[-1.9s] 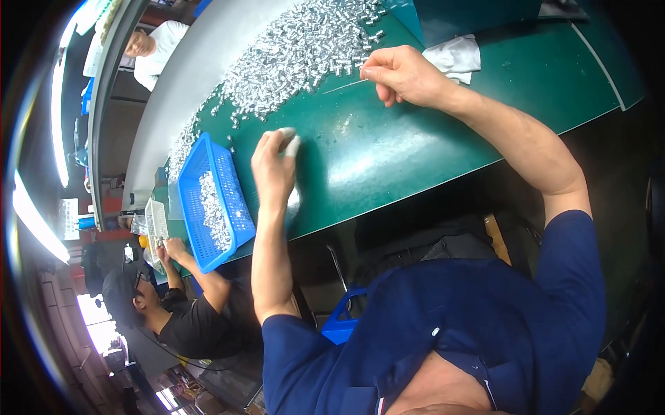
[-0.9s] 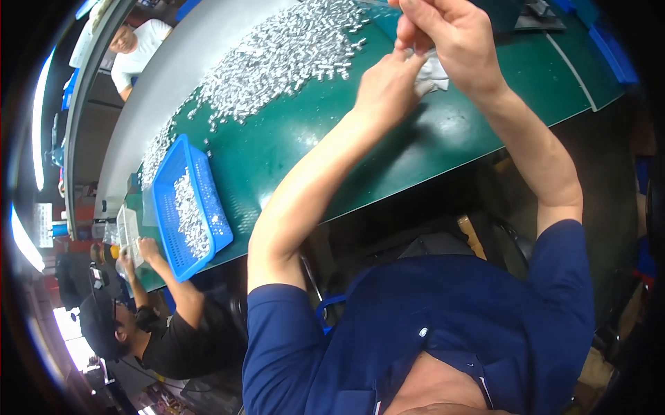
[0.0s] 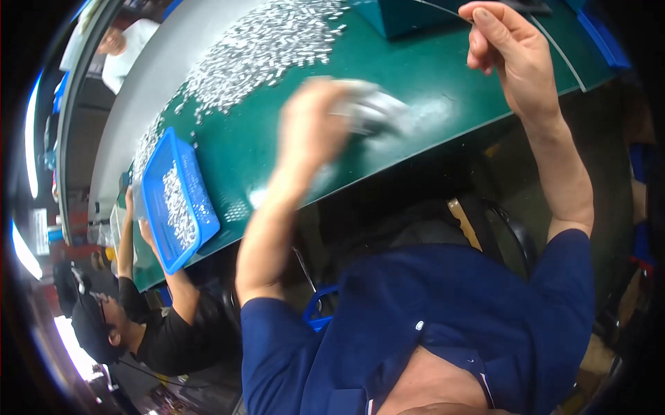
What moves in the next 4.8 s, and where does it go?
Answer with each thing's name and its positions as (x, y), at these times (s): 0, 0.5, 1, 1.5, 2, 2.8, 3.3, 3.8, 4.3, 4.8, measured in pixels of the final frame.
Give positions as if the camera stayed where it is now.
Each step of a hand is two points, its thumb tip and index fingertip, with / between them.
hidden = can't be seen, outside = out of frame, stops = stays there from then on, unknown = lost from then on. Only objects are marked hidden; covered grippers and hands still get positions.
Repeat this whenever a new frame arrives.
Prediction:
thin wire tool with loop handle: (447, 10) (401, 14) (361, 21) (292, 66) (301, 84) (299, 77) (298, 79) (299, 78) (302, 79) (310, 76)
white cloth: (369, 106) (478, 134) (436, 61) stops
small silver metal fitting: hidden hidden hidden (266, 95) (273, 98) (272, 100) (275, 99) (277, 101) (277, 102) (285, 102)
left hand: (344, 118)/(354, 99) (468, 133)/(473, 126) (351, 63)/(343, 47) (270, 102)/(264, 95) (270, 100)/(268, 94) (262, 99)/(275, 87) (267, 98)/(279, 87) (270, 100)/(278, 94) (274, 103)/(278, 94) (279, 103)/(286, 93)
right hand: (480, 10)/(457, 11) outside (376, 9)/(367, 21) (305, 51)/(301, 61) (318, 76)/(314, 80) (319, 70)/(311, 70) (318, 78)/(310, 72) (318, 76)/(308, 70) (320, 66)/(313, 74) (320, 59)/(315, 73)

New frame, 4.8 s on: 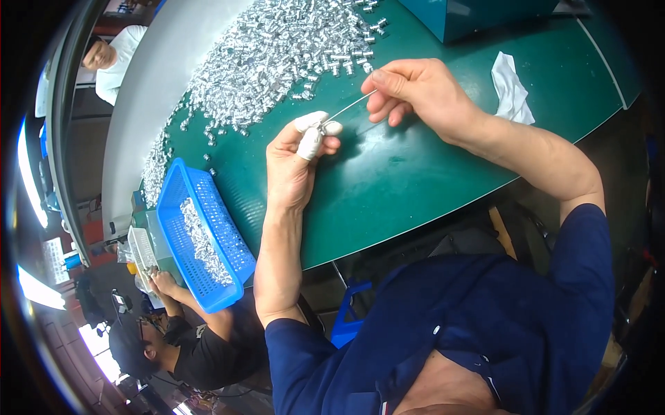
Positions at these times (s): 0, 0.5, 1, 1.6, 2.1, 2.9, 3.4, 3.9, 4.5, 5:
thin wire tool with loop handle: (359, 101) (354, 100) (351, 106) (352, 108) (353, 109) (356, 109) (352, 101) (350, 108) (355, 102) (341, 103)
small silver metal fitting: (321, 128) (289, 119) (309, 124) (312, 124) (314, 125) (319, 122) (316, 120) (321, 116) (320, 116) (310, 117)
left hand: (314, 130)/(320, 114) (284, 123)/(290, 108) (299, 126)/(311, 109) (306, 128)/(313, 109) (308, 128)/(314, 110) (318, 126)/(321, 111) (309, 124)/(316, 110) (316, 120)/(323, 107) (314, 120)/(321, 108) (307, 121)/(313, 109)
right hand: (373, 79)/(363, 94) (374, 92)/(383, 103) (372, 101)/(375, 102) unknown

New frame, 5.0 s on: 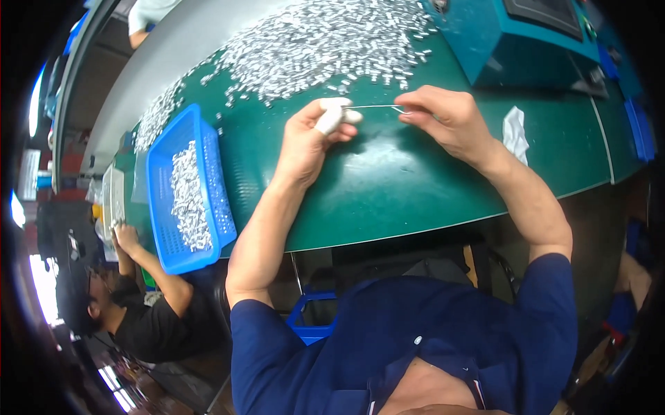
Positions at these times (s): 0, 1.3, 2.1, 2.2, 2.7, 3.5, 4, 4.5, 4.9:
thin wire tool with loop handle: (378, 106) (379, 103) (355, 89) (356, 90) (360, 93) (367, 99) (398, 109) stops
small silver metal fitting: (344, 109) (338, 110) (322, 102) (323, 103) (326, 105) (331, 108) (369, 107) (372, 110) (365, 105)
left hand: (341, 112)/(348, 104) (333, 109)/(342, 103) (316, 105)/(323, 95) (317, 105)/(323, 95) unknown
right hand: (407, 110)/(401, 100) (407, 103)/(390, 106) (437, 71)/(405, 73) (440, 68)/(407, 70) (458, 61)/(418, 59) (448, 70)/(414, 64) (418, 105)/(415, 116) (418, 105)/(416, 113) (415, 108)/(412, 104)

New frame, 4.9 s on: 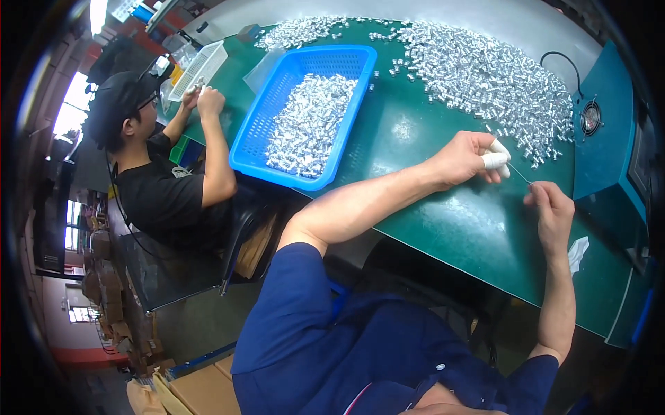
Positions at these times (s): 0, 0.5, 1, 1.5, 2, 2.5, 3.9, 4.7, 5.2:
thin wire tool with loop handle: (523, 176) (523, 177) (523, 176) (529, 162) (526, 172) (526, 172) (522, 182) (515, 181) (522, 179)
small silver metal fitting: (508, 160) (509, 159) (505, 159) (488, 126) (487, 140) (487, 140) (494, 162) (494, 164) (493, 158)
left hand: (504, 158)/(506, 159) (506, 159)/(508, 161) (502, 155)/(506, 157) (486, 136)/(486, 120) (489, 152)/(491, 134) (489, 153)/(491, 134) (491, 167)/(492, 157) stops
right hand: (534, 188)/(532, 182) (533, 190)/(531, 183) (537, 187)/(535, 186) (549, 185)/(544, 174) (544, 194)/(543, 183) (543, 196)/(544, 185) (533, 193)/(534, 182) (526, 186)/(516, 194) (530, 189)/(527, 186)

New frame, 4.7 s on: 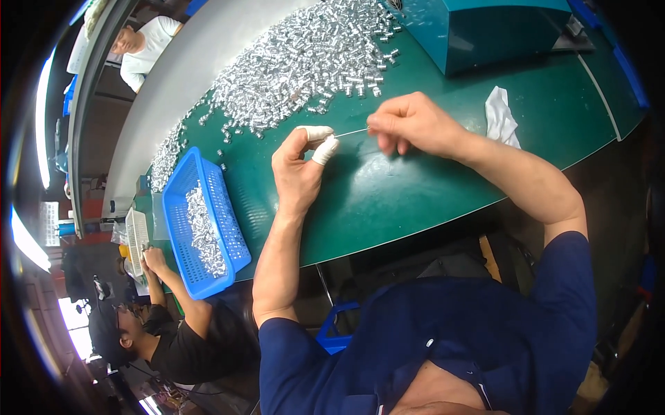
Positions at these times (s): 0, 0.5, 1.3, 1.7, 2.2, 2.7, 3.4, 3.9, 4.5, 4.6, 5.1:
thin wire tool with loop handle: (359, 131) (357, 125) (354, 129) (360, 133) (353, 136) (359, 128) (356, 128) (330, 110) (376, 80) (381, 65) (370, 91)
small silver metal fitting: (334, 136) (328, 132) (333, 132) (334, 136) (328, 137) (332, 134) (320, 128) (313, 125) (287, 121) (297, 128) hidden
left hand: (334, 143)/(326, 132) (332, 141)/(326, 132) (333, 139)/(327, 131) (335, 140)/(328, 133) (334, 139)/(327, 132) (332, 140)/(325, 132) (320, 129)/(317, 123) (312, 130)/(309, 124) (293, 126)/(288, 123) (297, 133)/(292, 128) (237, 160)/(231, 153)
right hand: (372, 123)/(375, 136) (372, 125)/(373, 122) (366, 132)/(371, 137) (370, 123)/(372, 139) (365, 129)/(377, 145) (368, 123)/(376, 135) (371, 121)/(393, 137) (367, 121)/(361, 94) (387, 78)/(394, 97) (395, 64)/(400, 84) (383, 91)/(386, 107)

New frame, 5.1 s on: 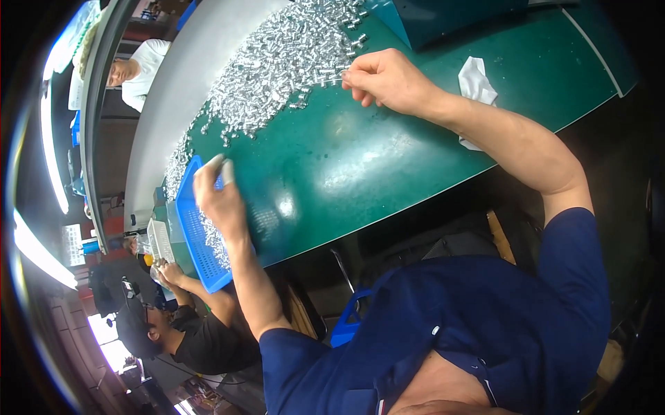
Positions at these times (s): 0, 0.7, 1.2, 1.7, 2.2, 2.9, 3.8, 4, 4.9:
thin wire tool with loop handle: (332, 81) (314, 113) (322, 107) (333, 117) (343, 127) (320, 122) (317, 127) (317, 127) (334, 120)
blue plastic basket of metal parts: (207, 228) (206, 230) (198, 212) (203, 208) stops
small silver metal fitting: hidden hidden hidden hidden (304, 132) (308, 136) (303, 146) (303, 146) (320, 142)
left hand: (228, 165)/(222, 159) (212, 199)/(202, 196) (210, 160)/(198, 155) (311, 107)/(303, 99) (309, 136)/(302, 131) (310, 141)/(304, 128) (308, 152)/(298, 144) (309, 152)/(298, 144) (321, 149)/(314, 142)
right hand: (344, 79)/(353, 93) (337, 101)/(340, 113) (340, 93)/(338, 100) (350, 108)/(344, 108) (353, 114)/(350, 115) (344, 108)/(338, 105) (342, 112)/(339, 109) (341, 114)/(339, 110) (346, 101)/(348, 112)

